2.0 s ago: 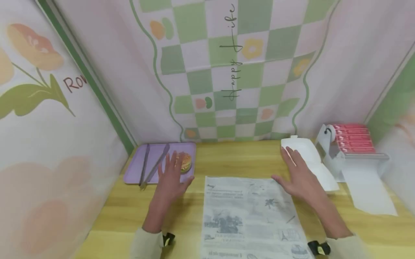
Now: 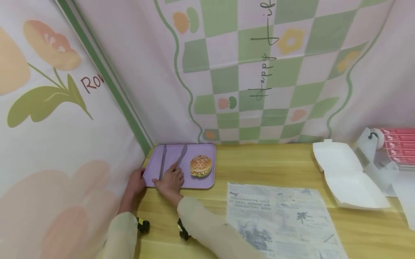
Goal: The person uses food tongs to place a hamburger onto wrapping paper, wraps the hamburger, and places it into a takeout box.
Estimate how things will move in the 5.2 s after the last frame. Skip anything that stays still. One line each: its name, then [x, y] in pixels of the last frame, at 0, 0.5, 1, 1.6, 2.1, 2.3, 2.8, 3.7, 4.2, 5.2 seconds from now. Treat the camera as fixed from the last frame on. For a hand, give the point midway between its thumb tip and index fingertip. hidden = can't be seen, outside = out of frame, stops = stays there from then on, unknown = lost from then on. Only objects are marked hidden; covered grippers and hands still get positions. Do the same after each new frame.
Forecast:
metal food tongs: [169, 161] [164, 162] [156, 158] [175, 168] [198, 168] [207, 167] [218, 165] [221, 166] [238, 171] [307, 219]
sesame-bun hamburger: [201, 166] [201, 166] [201, 166] [201, 166] [201, 166] [201, 166] [201, 166] [202, 164] [215, 166] [273, 205]
right hand: [174, 170] [177, 169] [171, 162] [196, 173] [220, 172] [228, 171] [238, 169] [241, 170] [262, 176] [338, 229]

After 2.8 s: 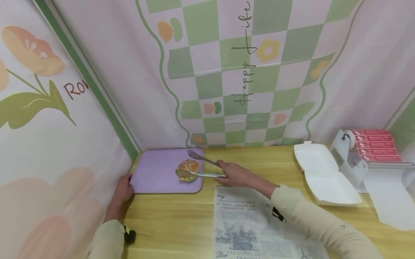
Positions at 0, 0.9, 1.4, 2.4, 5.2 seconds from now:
metal food tongs: [204, 168] [208, 169] [223, 172] [287, 215] [182, 166]
sesame-bun hamburger: [188, 170] [190, 167] [202, 169] [259, 205] [261, 221]
right hand: [224, 171] [227, 173] [246, 177] [316, 224] [193, 172]

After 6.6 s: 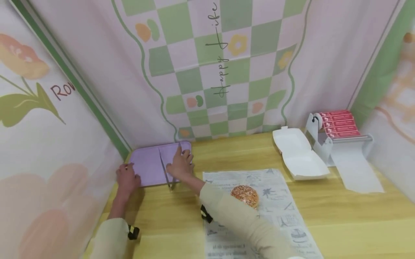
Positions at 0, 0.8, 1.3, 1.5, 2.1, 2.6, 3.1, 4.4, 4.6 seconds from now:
sesame-bun hamburger: [244, 197] [244, 197] [229, 188] [229, 187] [234, 188] [239, 188] [240, 189] hidden hidden
newsprint-patterned wrapping paper: [254, 214] [251, 213] [241, 207] [243, 204] [245, 208] [245, 208] [240, 207] [236, 201] [249, 203]
left hand: [142, 171] [212, 196] [211, 194] [211, 198] [239, 192] [242, 193] [242, 194] [237, 187] [242, 191]
right hand: [184, 155] [229, 172] [230, 165] [228, 168] [240, 173] [281, 205] [272, 203] [260, 179] [266, 189]

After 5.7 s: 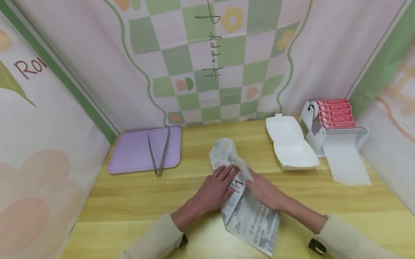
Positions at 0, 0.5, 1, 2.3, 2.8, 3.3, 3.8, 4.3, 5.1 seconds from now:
left hand: [244, 179] [239, 179] [231, 174] [239, 173] [235, 172] [250, 181] [251, 184] [243, 171] [226, 175]
right hand: [250, 173] [236, 185] [240, 179] [246, 166] [245, 168] [248, 163] [243, 152] [253, 150] [274, 147]

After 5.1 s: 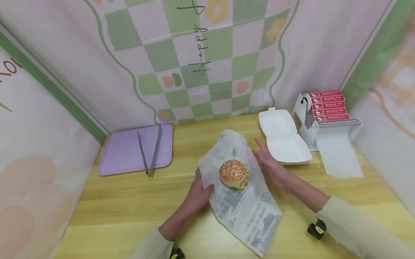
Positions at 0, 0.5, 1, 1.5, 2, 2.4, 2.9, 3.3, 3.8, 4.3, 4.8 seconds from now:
sesame-bun hamburger: [234, 175] [232, 175] [229, 175] [230, 178] [233, 176] [233, 177] [233, 177] [220, 181] [216, 177] [220, 180] [225, 183]
newsprint-patterned wrapping paper: [239, 189] [236, 189] [233, 191] [234, 192] [234, 192] [237, 192] [233, 192] [219, 191] [212, 190] [214, 193] [218, 187]
left hand: [218, 174] [211, 172] [210, 169] [208, 168] [211, 165] [221, 161] [214, 163] [209, 161] [196, 173] [221, 178] [226, 180]
right hand: [266, 143] [257, 143] [237, 162] [233, 178] [237, 162] [271, 143] [251, 139] [227, 154] [229, 151] [225, 158] [248, 166]

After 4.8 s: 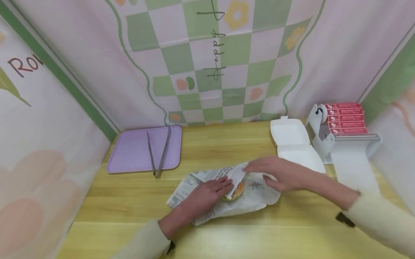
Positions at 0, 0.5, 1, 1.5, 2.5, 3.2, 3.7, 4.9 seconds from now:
newsprint-patterned wrapping paper: [227, 194] [229, 194] [230, 196] [229, 200] [246, 201] [248, 208] stops
left hand: [235, 188] [239, 195] [242, 202] [243, 208] [248, 193] [252, 194] [240, 193] [240, 191]
right hand: [259, 175] [256, 204] [251, 187] [249, 178] [280, 179] [248, 178] [240, 190] [238, 198]

